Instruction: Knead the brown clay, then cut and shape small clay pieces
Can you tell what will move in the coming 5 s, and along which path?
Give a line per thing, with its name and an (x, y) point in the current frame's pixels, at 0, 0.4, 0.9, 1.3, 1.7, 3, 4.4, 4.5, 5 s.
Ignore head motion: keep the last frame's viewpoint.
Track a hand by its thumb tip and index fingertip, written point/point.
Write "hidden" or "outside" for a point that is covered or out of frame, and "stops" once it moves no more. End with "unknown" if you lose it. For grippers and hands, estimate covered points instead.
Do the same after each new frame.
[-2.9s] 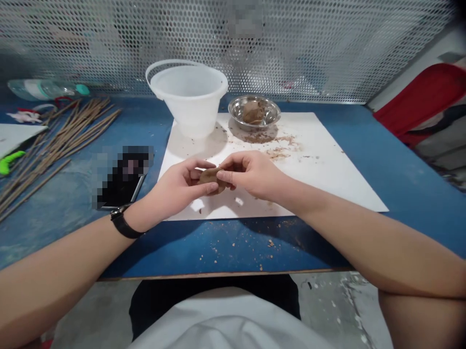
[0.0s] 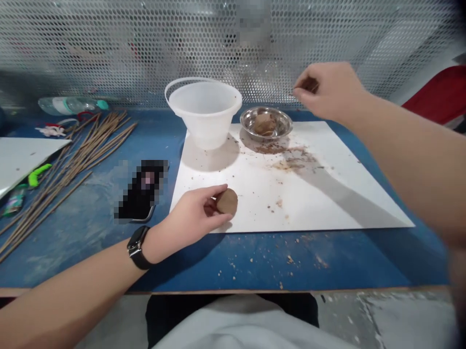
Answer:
thin cutting wire: hidden (232, 191) (229, 196) (231, 196) (231, 196) (231, 197) (248, 169) (248, 170) (244, 171)
left hand: (235, 217)/(229, 188) (225, 211)/(215, 209) (210, 198)/(218, 195) (211, 196)/(219, 196) (210, 197)/(221, 199) (210, 197)/(220, 205) (237, 220)/(232, 192) (236, 223)/(231, 196) (233, 208)/(232, 207)
right hand: (296, 90)/(300, 103) (254, 193)/(249, 198) (249, 197)/(239, 199) (249, 197)/(239, 201) (251, 199)/(240, 202) (251, 201)/(244, 206) (265, 177)/(261, 180) (265, 177)/(262, 180) (261, 179)/(260, 182)

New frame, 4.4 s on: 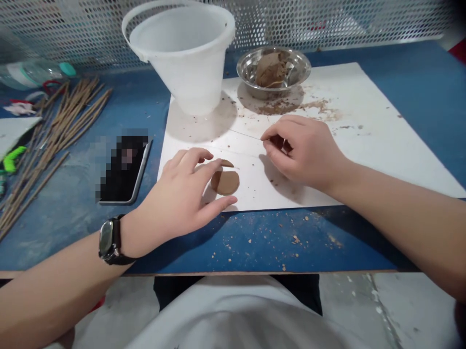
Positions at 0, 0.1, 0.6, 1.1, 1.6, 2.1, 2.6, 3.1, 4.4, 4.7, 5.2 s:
thin cutting wire: (245, 135) (245, 136) (242, 139) (242, 139) (237, 139) (235, 149) (225, 171) (223, 178) stops
left hand: (232, 198)/(227, 166) (232, 201)/(226, 170) (227, 184)/(227, 183) (229, 182)/(230, 181) (228, 178)/(218, 172) (229, 201)/(239, 186) (208, 180)/(211, 168) (196, 181)/(203, 188) (196, 185)/(207, 192) (193, 185)/(208, 191) (195, 178)/(199, 187)
right hand: (268, 143)/(263, 149) (267, 144)/(264, 148) (263, 147)/(262, 151) (263, 147)/(261, 151) (264, 148)/(262, 153) (261, 154)/(258, 157) (255, 170)/(245, 175) (251, 175)/(242, 181) (245, 178)/(237, 184) (242, 181)/(239, 186) (247, 170)/(237, 180)

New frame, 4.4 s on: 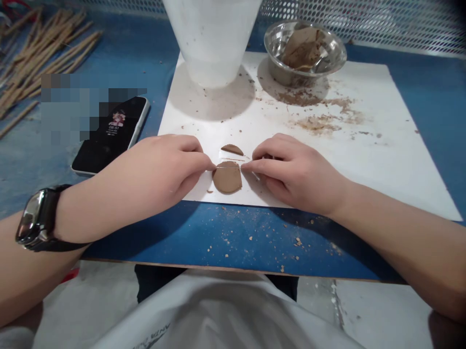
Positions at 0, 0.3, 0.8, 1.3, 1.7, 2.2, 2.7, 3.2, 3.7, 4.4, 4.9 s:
thin cutting wire: (228, 167) (227, 167) (227, 164) (232, 152) (238, 154) (259, 119) (271, 101) (265, 104) (255, 109) (227, 162) (225, 164)
left hand: (198, 169)/(209, 178) (194, 168)/(210, 177) (198, 160)/(199, 172) (202, 148)/(214, 148) (224, 154)/(226, 158) (227, 182)/(234, 150) (236, 187)/(234, 183) (230, 153)/(237, 138) (230, 176)/(233, 177) (204, 164)/(205, 163) (199, 165)/(205, 174)
right hand: (256, 169)/(243, 175) (252, 172)/(245, 177) (258, 161)/(244, 170) (256, 157)/(251, 160) (258, 155)/(247, 159) (300, 124)/(285, 123) (303, 119)/(292, 124) (295, 123)/(284, 125) (289, 130)/(278, 133) (257, 160)/(245, 165) (258, 160)/(245, 169)

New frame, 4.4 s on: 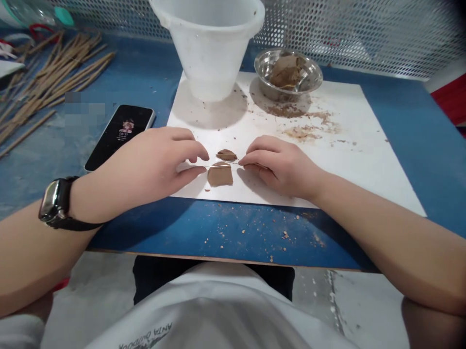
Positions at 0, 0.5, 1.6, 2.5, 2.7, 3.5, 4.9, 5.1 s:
thin cutting wire: (223, 165) (221, 166) (221, 167) (223, 165) (224, 163) (245, 118) (237, 140) (243, 132)
left hand: (202, 166)/(204, 165) (198, 166)/(204, 175) unknown
right hand: (249, 163)/(239, 168) (249, 163)/(239, 170) (244, 170)/(238, 176) (242, 167)/(240, 170) (243, 163)/(242, 167) (270, 139)/(272, 144) (264, 149)/(264, 156) (269, 143)/(267, 152)

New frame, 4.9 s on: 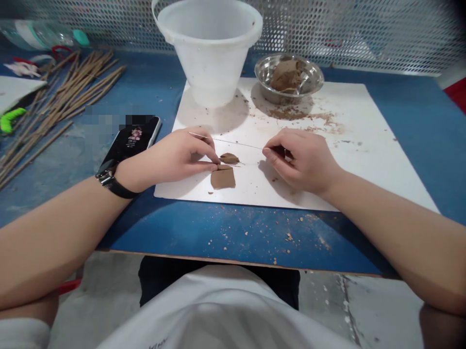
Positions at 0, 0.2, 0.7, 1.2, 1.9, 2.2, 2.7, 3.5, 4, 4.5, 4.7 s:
flat brown clay slab: (223, 178) (223, 178) (223, 178) (223, 178) (223, 178) (223, 178) (225, 177) (234, 175) stops
thin cutting wire: (239, 143) (245, 136) (241, 132) (243, 131) (242, 133) (243, 132) (243, 132) (245, 132) (245, 135) (237, 167) (236, 176)
brown clay trimming: (229, 158) (229, 158) (229, 158) (229, 158) (230, 158) (209, 144) hidden hidden (212, 145) stops
left hand: (219, 167)/(218, 169) (219, 166)/(217, 168) (225, 168)/(236, 165) (232, 157)/(230, 158) (231, 160)/(234, 152) (215, 149)/(211, 142) (232, 182)/(234, 172) (232, 166)/(231, 163) (234, 220)/(245, 179) (217, 168)/(222, 156) (218, 181)/(221, 181)
right hand: (266, 152)/(266, 159) (270, 146)/(269, 154) (265, 146)/(269, 154) (270, 144)/(272, 151) (268, 145)/(271, 152) (269, 144)/(270, 151) (269, 143)/(271, 150) (271, 143)/(270, 146) (269, 143)/(270, 150) (268, 174)/(260, 177) (265, 183)/(251, 184)

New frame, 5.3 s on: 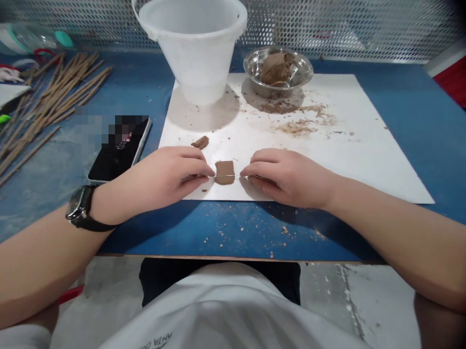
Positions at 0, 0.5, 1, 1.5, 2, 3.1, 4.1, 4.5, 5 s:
thin cutting wire: (227, 175) (226, 176) (226, 176) (227, 176) (226, 180) (223, 188) (219, 190) (240, 138) hidden
brown clay trimming: (200, 142) (200, 142) (200, 142) (200, 142) (200, 142) (200, 142) (200, 141) (187, 131) (176, 134)
brown clay trimming: hidden hidden hidden hidden (225, 184) (216, 174) hidden hidden hidden
left hand: (208, 178)/(211, 182) (208, 177)/(209, 185) (205, 177)/(211, 186) (203, 179)/(208, 185) (203, 181)/(206, 185) (219, 174)/(223, 171) (208, 150)/(205, 143) (197, 140)/(195, 130) (202, 145)/(198, 136)
right hand: (254, 178)/(241, 180) (252, 178)/(240, 182) (250, 181)/(244, 185) (254, 179)/(245, 183) (247, 181)/(244, 185) (245, 182)/(243, 186) (253, 177)/(249, 182) (269, 144)/(267, 147) (221, 177)/(227, 170)

